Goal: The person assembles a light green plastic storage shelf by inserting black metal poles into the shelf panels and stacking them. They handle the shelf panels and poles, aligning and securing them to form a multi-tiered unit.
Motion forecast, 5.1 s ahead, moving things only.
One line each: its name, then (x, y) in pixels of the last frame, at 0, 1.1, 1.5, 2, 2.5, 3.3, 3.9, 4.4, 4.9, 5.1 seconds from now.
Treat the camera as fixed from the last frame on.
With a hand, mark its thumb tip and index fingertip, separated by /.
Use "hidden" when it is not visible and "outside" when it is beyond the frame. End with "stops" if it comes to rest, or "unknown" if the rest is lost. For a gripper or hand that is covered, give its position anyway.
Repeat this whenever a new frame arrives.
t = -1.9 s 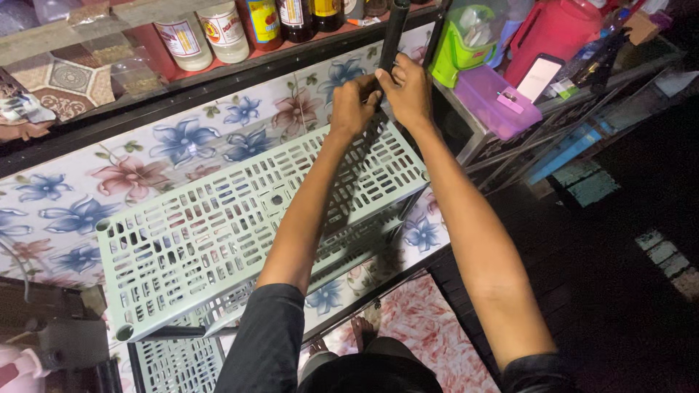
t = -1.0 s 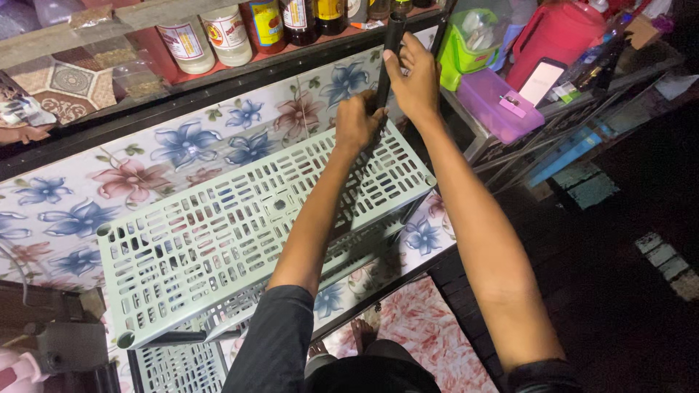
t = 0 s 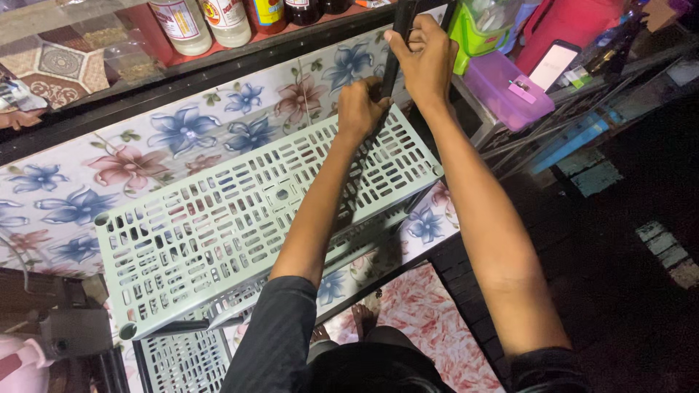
black metal pole: (398, 42) (394, 44) (392, 47) (391, 49) (390, 48) (392, 48) (348, 144) stops
left hand: (390, 100)/(381, 78) (388, 101)/(380, 80) (388, 100)/(380, 82) (388, 101)/(380, 81) (387, 101)/(381, 82) (390, 100)/(382, 82) (364, 133)/(356, 108) (244, 208)/(225, 181) (148, 309)/(118, 288) outside/(51, 380)
right hand: (388, 34)/(402, 30) (385, 45)/(394, 45) (382, 47)/(397, 49) (385, 52)/(396, 54) (385, 56)/(395, 52) (383, 65)/(389, 63) (362, 123)/(379, 104) (250, 195)/(256, 161) (147, 309)/(129, 274) outside

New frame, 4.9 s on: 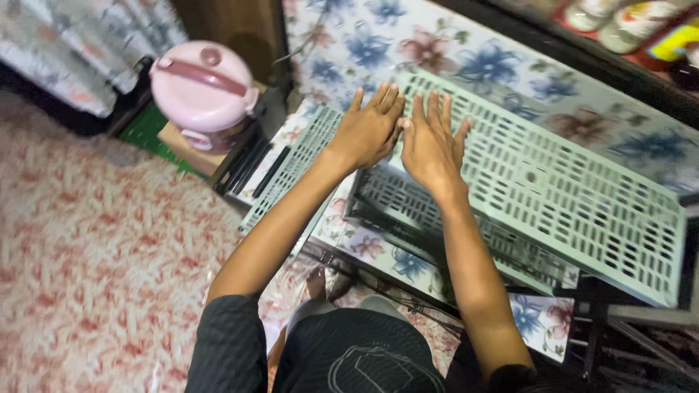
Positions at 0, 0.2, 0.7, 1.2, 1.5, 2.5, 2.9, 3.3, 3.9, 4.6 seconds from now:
black metal pole: (271, 171) (271, 171) (271, 171) (277, 163) (276, 167) (476, 106) (466, 76) (449, 28) outside (433, 11)
left hand: (399, 126)/(398, 96) (323, 134)/(321, 103) (268, 199)/(267, 185) (266, 192)/(260, 175) (271, 187)/(264, 183) (427, 141)/(433, 120) (441, 129)/(434, 115) (426, 84)/(423, 62) (417, 74)/(412, 51) (417, 72)/(412, 58)
right hand: (407, 125)/(419, 95) (316, 141)/(329, 104) (271, 194)/(276, 175) (292, 220)/(296, 205) (284, 204)/(290, 190) (430, 137)/(452, 109) (442, 104)/(446, 83) (432, 55)/(435, 28) (423, 48)/outside (417, 60)/(426, 44)

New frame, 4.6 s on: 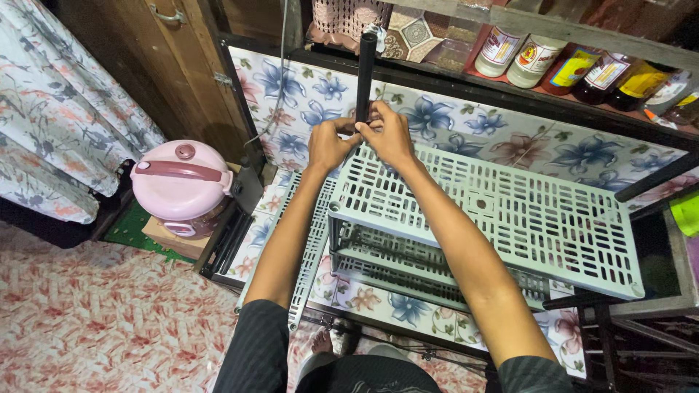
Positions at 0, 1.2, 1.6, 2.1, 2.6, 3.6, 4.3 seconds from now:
left hand: (362, 134)/(355, 123) (363, 124)/(357, 111) (363, 127)/(359, 117) (362, 124)/(357, 115) (362, 126)/(358, 115) (359, 125)/(355, 112) (349, 141)/(349, 133)
right hand: (358, 125)/(362, 111) (357, 99)/(357, 88) (356, 98)/(360, 87) (354, 102)/(359, 94) (356, 100)/(360, 90) (353, 100)/(361, 88) (346, 139)/(363, 120)

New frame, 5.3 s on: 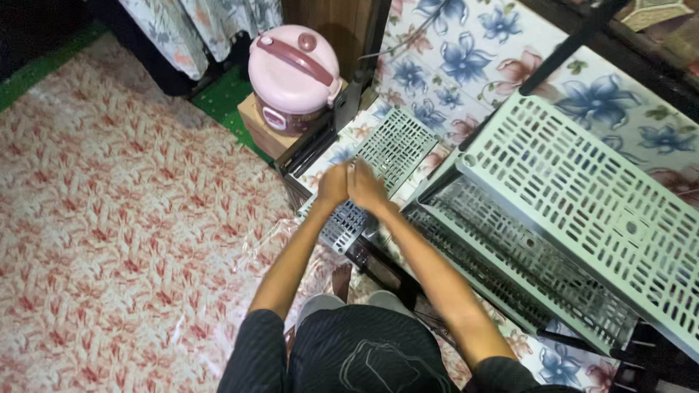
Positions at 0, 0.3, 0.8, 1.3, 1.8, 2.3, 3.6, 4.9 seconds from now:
black metal pole: (315, 154) (315, 154) (315, 154) (315, 154) (326, 133) (364, 82) outside outside
left hand: (354, 176)/(354, 161) (341, 233)/(336, 219) (335, 201)/(328, 186) (314, 169)/(316, 151) (316, 158)/(316, 142) (351, 131)/(351, 112) (628, 256)/(679, 234) outside
right hand: (351, 170)/(360, 160) (338, 229)/(345, 218) (331, 202)/(336, 185) (325, 158)/(322, 140) (324, 162)/(320, 140) (352, 102)/(358, 80) (672, 244)/outside outside

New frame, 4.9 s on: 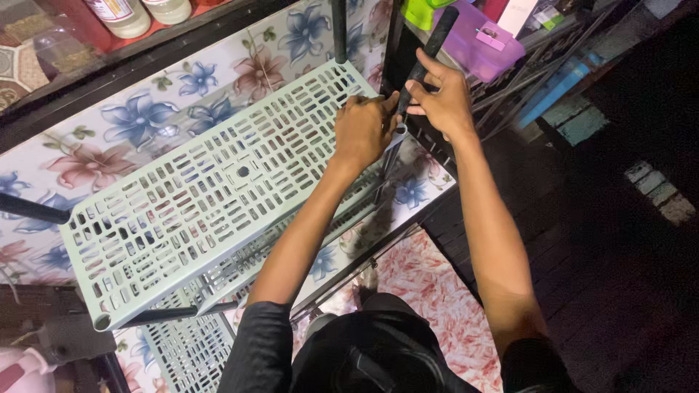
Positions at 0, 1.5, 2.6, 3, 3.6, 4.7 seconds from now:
black metal pole: (424, 63) (425, 72) (422, 74) (423, 68) (425, 72) (426, 78)
left hand: (399, 116)/(399, 91) (405, 134)/(398, 113) (419, 119)/(404, 104) (419, 113)/(407, 93) (418, 125)/(405, 104) (421, 124)/(408, 109)
right hand: (408, 85)/(419, 49) (408, 102)/(420, 90) (415, 84)/(417, 66) (415, 71)/(423, 56) (417, 69)/(423, 47) (423, 52)/(436, 31)

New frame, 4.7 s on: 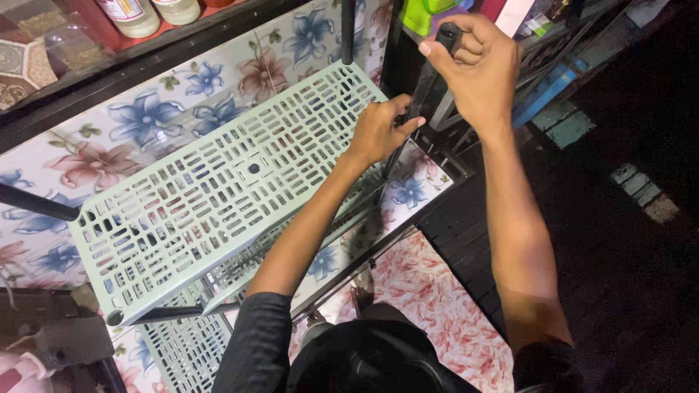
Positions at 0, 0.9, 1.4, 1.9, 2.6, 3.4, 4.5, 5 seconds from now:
left hand: (423, 122)/(410, 108) (419, 127)/(411, 111) (418, 129)/(412, 111) (418, 130)/(413, 112) (414, 128)/(409, 110) stops
right hand: (427, 50)/(439, 29) (429, 67)/(433, 50) (426, 67)/(439, 56) (425, 67)/(438, 60) (424, 73)/(432, 65) (426, 76)/(426, 60) stops

